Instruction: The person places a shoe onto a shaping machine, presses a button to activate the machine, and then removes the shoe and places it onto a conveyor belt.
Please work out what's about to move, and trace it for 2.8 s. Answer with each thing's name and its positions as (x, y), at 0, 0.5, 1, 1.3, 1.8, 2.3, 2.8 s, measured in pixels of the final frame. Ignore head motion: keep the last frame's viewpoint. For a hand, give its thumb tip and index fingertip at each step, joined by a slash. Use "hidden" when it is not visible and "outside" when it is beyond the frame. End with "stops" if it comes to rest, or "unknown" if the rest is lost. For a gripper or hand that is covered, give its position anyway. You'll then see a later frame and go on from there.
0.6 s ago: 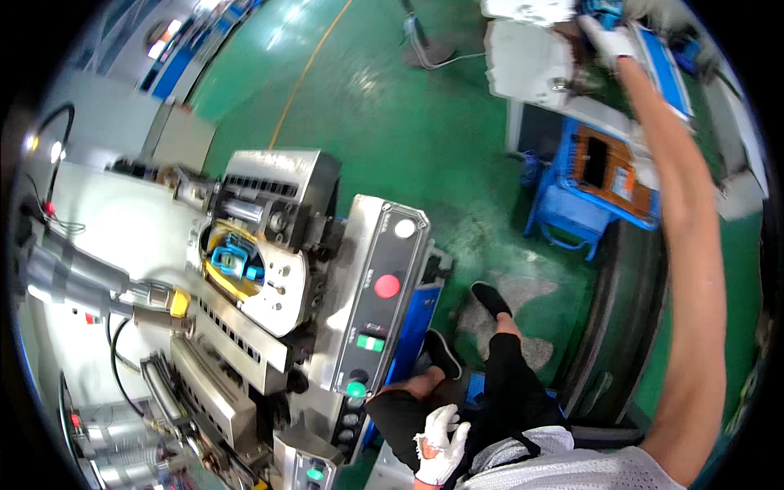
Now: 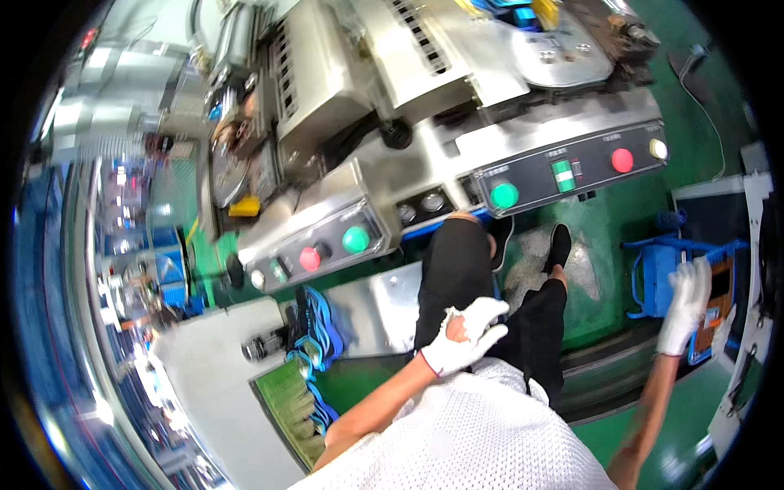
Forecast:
black and blue sneaker: hidden (347, 458) (384, 458) (365, 411) (324, 382) (493, 345) (589, 285)
black and blue sneaker: (508, 10) (508, 10) (508, 10) (508, 10) (508, 10) (508, 10) (480, 6)
left hand: (502, 332)/(505, 310) (362, 381)/(358, 376) (373, 466)/(377, 469) (374, 413)/(373, 415) (356, 371)/(348, 366) (478, 287)/(495, 251) outside
right hand: (687, 275)/(701, 261) (451, 299)/(437, 264) (430, 308)/(410, 281) (427, 317)/(406, 292) (371, 370)/(367, 354) (504, 341)/(533, 302) (573, 333)/(576, 318)

